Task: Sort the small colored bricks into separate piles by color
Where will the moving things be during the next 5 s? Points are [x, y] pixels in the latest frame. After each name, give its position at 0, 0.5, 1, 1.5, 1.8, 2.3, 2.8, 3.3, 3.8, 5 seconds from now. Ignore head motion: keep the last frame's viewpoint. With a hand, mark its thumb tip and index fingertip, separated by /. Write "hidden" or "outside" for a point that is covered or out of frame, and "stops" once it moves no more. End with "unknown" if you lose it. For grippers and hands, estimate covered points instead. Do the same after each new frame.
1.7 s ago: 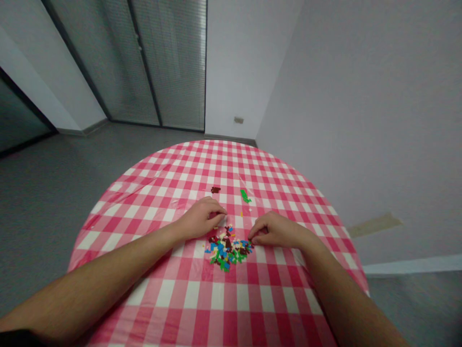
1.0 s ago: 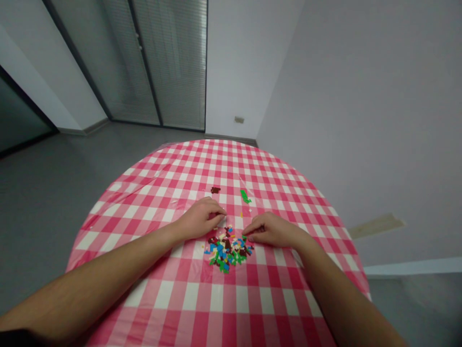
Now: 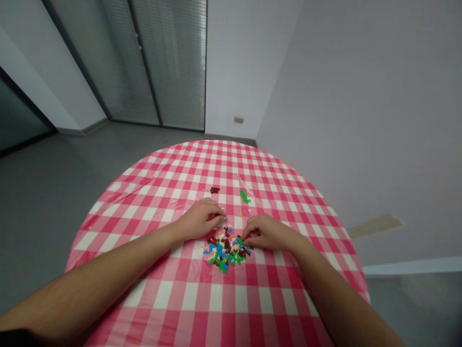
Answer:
small green brick: hidden [236, 237] [246, 214] [254, 204] [253, 202] [252, 201] [251, 201] [251, 200] hidden [253, 201]
small yellow brick: [240, 214] [240, 214] [240, 214] [240, 214] [240, 214] [240, 214] [240, 214] [240, 214] [242, 214] [268, 198]
right hand: [248, 242]/[242, 244] [241, 239]/[239, 248] [252, 217]/[248, 218] [256, 205]/[254, 207] [256, 202]/[254, 206] [256, 200]/[254, 204] [255, 202]/[253, 205] [256, 201]/[253, 201] [246, 214]/[241, 211] [271, 196]/[268, 197]

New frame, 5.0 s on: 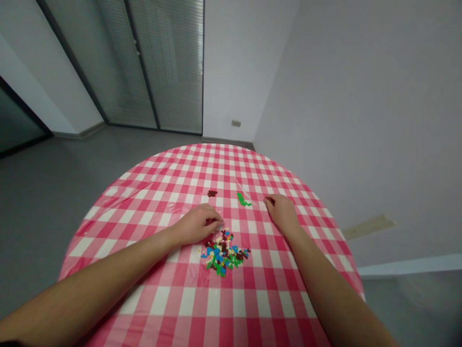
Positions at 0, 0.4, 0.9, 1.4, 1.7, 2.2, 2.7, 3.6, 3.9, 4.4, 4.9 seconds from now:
small pale pink brick: hidden hidden hidden [229, 225] [228, 216] [230, 212] [226, 208] stops
left hand: [220, 222]/[223, 227] [219, 222]/[223, 227] [213, 229]/[216, 235] [212, 233]/[212, 240] [221, 223]/[223, 227] [219, 222]/[222, 224] [213, 220]/[219, 225] [213, 216]/[221, 217] [214, 217]/[221, 219] stops
right hand: [267, 199]/[264, 200] [267, 213]/[266, 218] [231, 229]/[224, 229] [233, 226]/[227, 228] [230, 217]/[227, 219] [235, 215]/[231, 214] [233, 215]/[226, 207] [232, 214]/[226, 207] [232, 212]/[229, 212] [237, 216]/[228, 207] [234, 218]/[225, 214]

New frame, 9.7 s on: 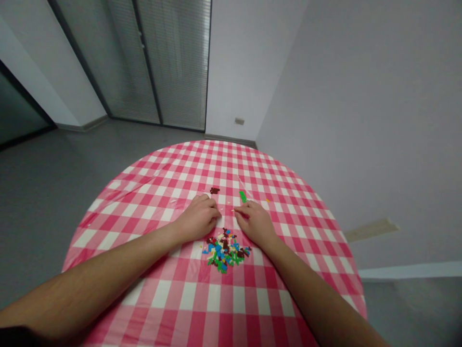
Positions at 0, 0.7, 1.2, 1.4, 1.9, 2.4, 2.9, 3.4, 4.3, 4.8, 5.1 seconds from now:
small blue brick: [228, 232] [228, 232] [228, 231] [228, 230] [226, 223] [226, 218] [211, 211] [201, 208] hidden hidden hidden
small dark red brick: [224, 230] [224, 230] [224, 230] [224, 230] [224, 230] [224, 230] [224, 227] [226, 228] [231, 223] [228, 224] [222, 210]
left hand: [215, 216]/[221, 218] [215, 217]/[221, 220] [209, 212]/[214, 221] [200, 199]/[208, 206] [211, 217]/[222, 221] [223, 223]/[228, 219] [209, 211]/[211, 214] [202, 207]/[202, 213] [212, 208]/[211, 208] [228, 224]/[228, 226] [220, 208]/[221, 210]
right hand: [236, 212]/[233, 210] [234, 211]/[230, 206] [227, 233]/[227, 235] [231, 234]/[228, 236] [233, 229]/[229, 232] [228, 218]/[227, 224] [226, 228]/[219, 227] [229, 228]/[226, 231] [232, 222]/[231, 223] [228, 224]/[239, 220] [230, 217]/[241, 219]

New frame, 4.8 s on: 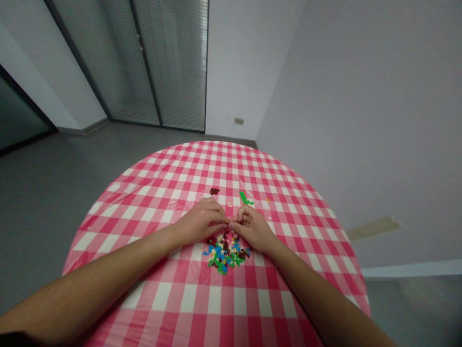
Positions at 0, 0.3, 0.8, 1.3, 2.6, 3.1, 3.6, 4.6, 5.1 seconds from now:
small dark red brick: [228, 225] [222, 211] [209, 193] stops
small dark red brick: [226, 233] [226, 233] [226, 233] [224, 227] [228, 215] [219, 200] [205, 192] stops
left hand: [229, 225]/[228, 227] [220, 209]/[221, 211] [204, 193]/[208, 193] [202, 196]/[208, 197] [226, 217]/[227, 218] [217, 199]/[218, 200] [202, 191]/[205, 192] [205, 195]/[204, 197] [203, 194]/[204, 196]
right hand: [228, 225]/[239, 221] [230, 218]/[241, 220] [231, 218]/[240, 219] [228, 229]/[223, 229] [231, 216]/[229, 221] [235, 213]/[235, 214] [233, 215]/[233, 214] [230, 238]/[225, 238] [232, 234]/[229, 234]

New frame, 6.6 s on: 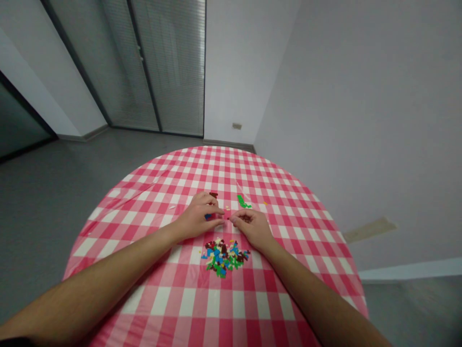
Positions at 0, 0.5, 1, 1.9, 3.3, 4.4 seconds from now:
small dark red brick: [229, 219] [226, 218] [217, 207] [207, 198] [208, 197] hidden
dark brown brick: hidden hidden [224, 247] [223, 246] [228, 222] [220, 207]
left hand: [225, 219]/[224, 216] [227, 221]/[226, 220] [217, 207]/[217, 208] [205, 197]/[202, 199] [204, 197]/[206, 196] [219, 208]/[219, 208]
right hand: [231, 217]/[232, 222] [229, 218]/[229, 224] [223, 238]/[225, 235] [225, 248]/[222, 247] [230, 225]/[226, 222] [230, 215]/[230, 222]

